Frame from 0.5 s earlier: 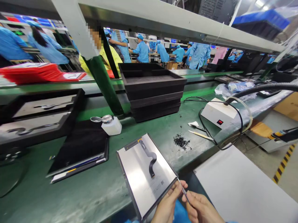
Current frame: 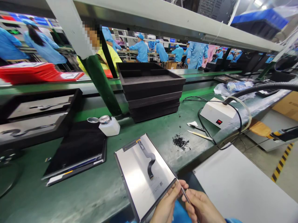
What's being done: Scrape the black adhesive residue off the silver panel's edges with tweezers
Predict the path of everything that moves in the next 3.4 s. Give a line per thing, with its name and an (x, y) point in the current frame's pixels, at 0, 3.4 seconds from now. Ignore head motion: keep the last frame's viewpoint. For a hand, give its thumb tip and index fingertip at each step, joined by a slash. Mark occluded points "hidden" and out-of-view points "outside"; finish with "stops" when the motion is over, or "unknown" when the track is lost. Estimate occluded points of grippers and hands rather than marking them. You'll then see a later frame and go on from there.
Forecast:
right hand: (187, 189)/(182, 201) (176, 200)/(184, 197)

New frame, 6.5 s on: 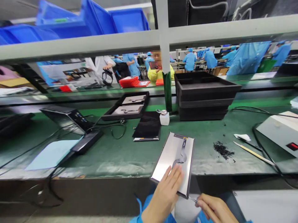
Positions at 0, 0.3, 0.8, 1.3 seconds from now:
right hand: (195, 200)/(205, 215) (197, 196)/(198, 214) (197, 194)/(199, 213) (196, 193)/(198, 213)

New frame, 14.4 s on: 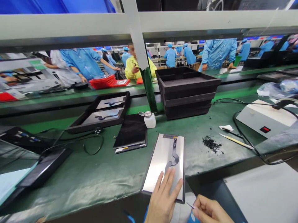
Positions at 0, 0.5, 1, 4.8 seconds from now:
metal tweezers: (194, 208) (194, 208) (195, 208) (179, 216)
left hand: (166, 192)/(182, 178) (167, 192)/(182, 180) (166, 194)/(182, 180) (158, 194)/(176, 180)
right hand: (190, 207)/(199, 217) (192, 204)/(192, 217) (190, 207)/(196, 221) (180, 212)/outside

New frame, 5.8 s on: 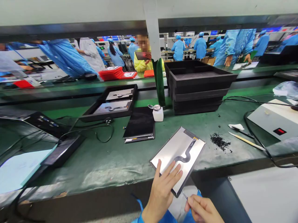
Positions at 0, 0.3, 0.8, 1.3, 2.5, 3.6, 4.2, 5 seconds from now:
metal tweezers: (188, 199) (189, 197) (191, 191) (194, 185) (202, 171) (214, 155) (218, 147) (222, 139)
right hand: (190, 197)/(187, 213) (191, 195)/(188, 211) (194, 188)/(192, 204) (196, 183)/(195, 198) (203, 167)/(203, 181) (214, 152)/(212, 162) (219, 144)/(216, 153) (222, 137)/(220, 146)

